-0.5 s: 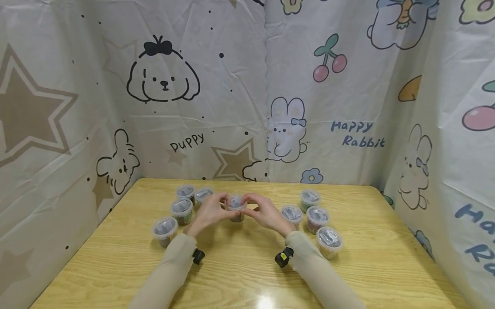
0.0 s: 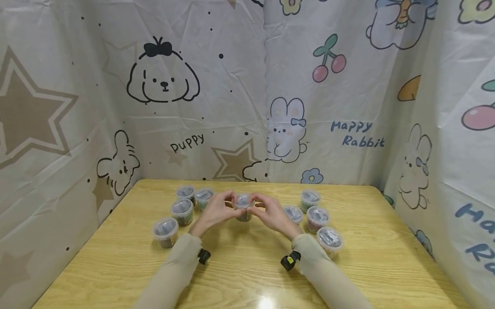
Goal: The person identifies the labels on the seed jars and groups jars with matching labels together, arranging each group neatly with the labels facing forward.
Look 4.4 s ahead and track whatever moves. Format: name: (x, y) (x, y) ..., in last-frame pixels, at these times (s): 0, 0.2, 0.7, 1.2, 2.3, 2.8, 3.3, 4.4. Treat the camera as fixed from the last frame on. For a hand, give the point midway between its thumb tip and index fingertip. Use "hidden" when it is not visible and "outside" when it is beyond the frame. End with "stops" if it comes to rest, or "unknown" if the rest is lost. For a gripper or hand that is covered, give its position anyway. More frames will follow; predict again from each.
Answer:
clear lidded seed jar with yellow label: (243, 207) (245, 205) (248, 204) (250, 201) (256, 205) (259, 202) (264, 209) (270, 215)
left hand: (240, 207) (242, 204) (245, 203) (247, 201) (251, 203) (255, 202) (258, 207) (265, 214)
right hand: (248, 205) (249, 204) (254, 201) (255, 201) (262, 204) (264, 202) (270, 208) (277, 216)

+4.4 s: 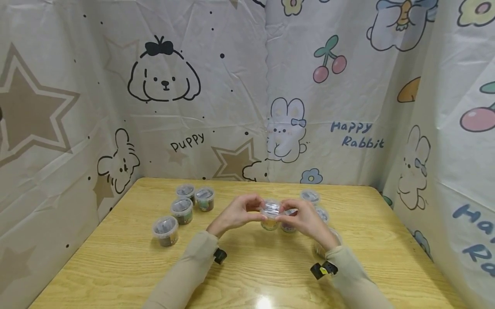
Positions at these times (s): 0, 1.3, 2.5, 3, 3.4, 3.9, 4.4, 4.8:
clear lidded seed jar with yellow label: (270, 215) (292, 237) stops
left hand: (265, 213) (285, 236) (287, 236) (277, 223) (261, 215) (236, 217) (206, 212) (186, 206)
right hand: (276, 215) (299, 238) (296, 237) (280, 220) (260, 215) (243, 219) (223, 221) (209, 218)

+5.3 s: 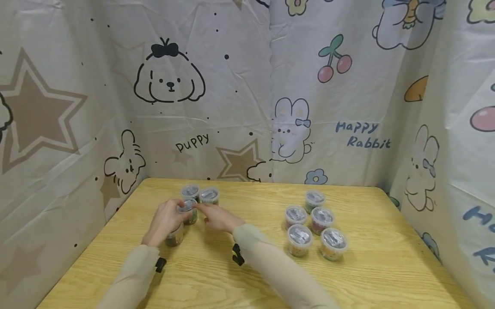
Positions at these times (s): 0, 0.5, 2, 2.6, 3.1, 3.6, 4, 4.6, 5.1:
clear lidded seed jar with green label: (189, 211) (189, 210) (231, 205) (244, 204) (247, 205) (254, 203) stops
left hand: (190, 208) (191, 211) (226, 208) (239, 206) (241, 207) (249, 203) (252, 201) stops
right hand: (201, 210) (201, 210) (234, 203) (246, 202) (249, 203) (257, 201) (259, 200) stops

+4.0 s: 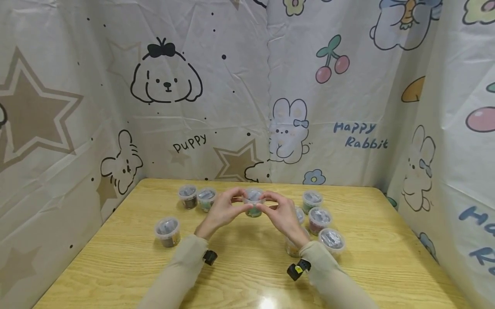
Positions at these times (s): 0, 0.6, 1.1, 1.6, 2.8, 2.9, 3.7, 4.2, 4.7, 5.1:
clear lidded seed jar with green label: (254, 203) (255, 207) (255, 204) (255, 205) (255, 205) (255, 204) (266, 191) (277, 188) (286, 192) (287, 197)
left hand: (250, 202) (249, 204) (251, 202) (251, 203) (250, 201) (250, 201) (263, 191) (274, 189) (283, 194) (284, 198)
right hand: (256, 201) (261, 204) (259, 203) (261, 202) (262, 200) (261, 200) (271, 191) (281, 189) (290, 195) (291, 199)

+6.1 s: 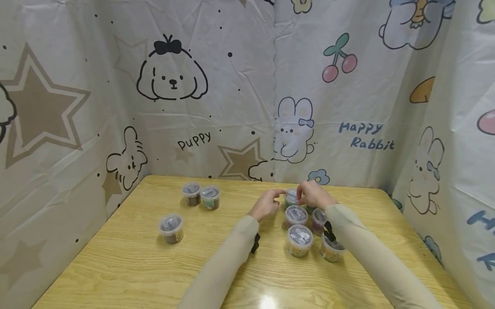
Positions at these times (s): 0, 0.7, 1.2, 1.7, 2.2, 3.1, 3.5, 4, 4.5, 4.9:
clear lidded seed jar with orange-green label: (172, 228) (172, 228) (172, 228) (172, 228) (172, 228) (172, 228) (172, 228) (178, 226) (192, 219) (208, 213)
left hand: (280, 196) (265, 192) (245, 195) (222, 206) (198, 213) (180, 226) (176, 227) (178, 226) (189, 221) (204, 216)
right hand: (296, 201) (287, 194) (263, 196) (242, 204) (221, 214) (186, 221) (184, 222) (189, 222) (200, 217) (215, 212)

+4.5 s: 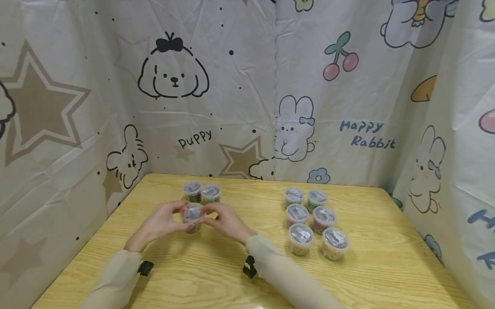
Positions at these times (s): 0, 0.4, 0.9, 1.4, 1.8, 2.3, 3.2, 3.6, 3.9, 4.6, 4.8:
clear lidded seed jar with orange-green label: (193, 217) (209, 211) (229, 204) (237, 203) (241, 202) (249, 199) (255, 199) (258, 203) (260, 201) (263, 204) (264, 208)
left hand: (189, 220) (204, 215) (226, 205) (233, 203) (238, 199) (244, 198) (250, 199) (252, 200) (254, 199) (257, 204) (257, 207)
right hand: (201, 215) (216, 210) (235, 202) (242, 199) (246, 200) (253, 197) (259, 200) (263, 202) (264, 201) (265, 203) (267, 205)

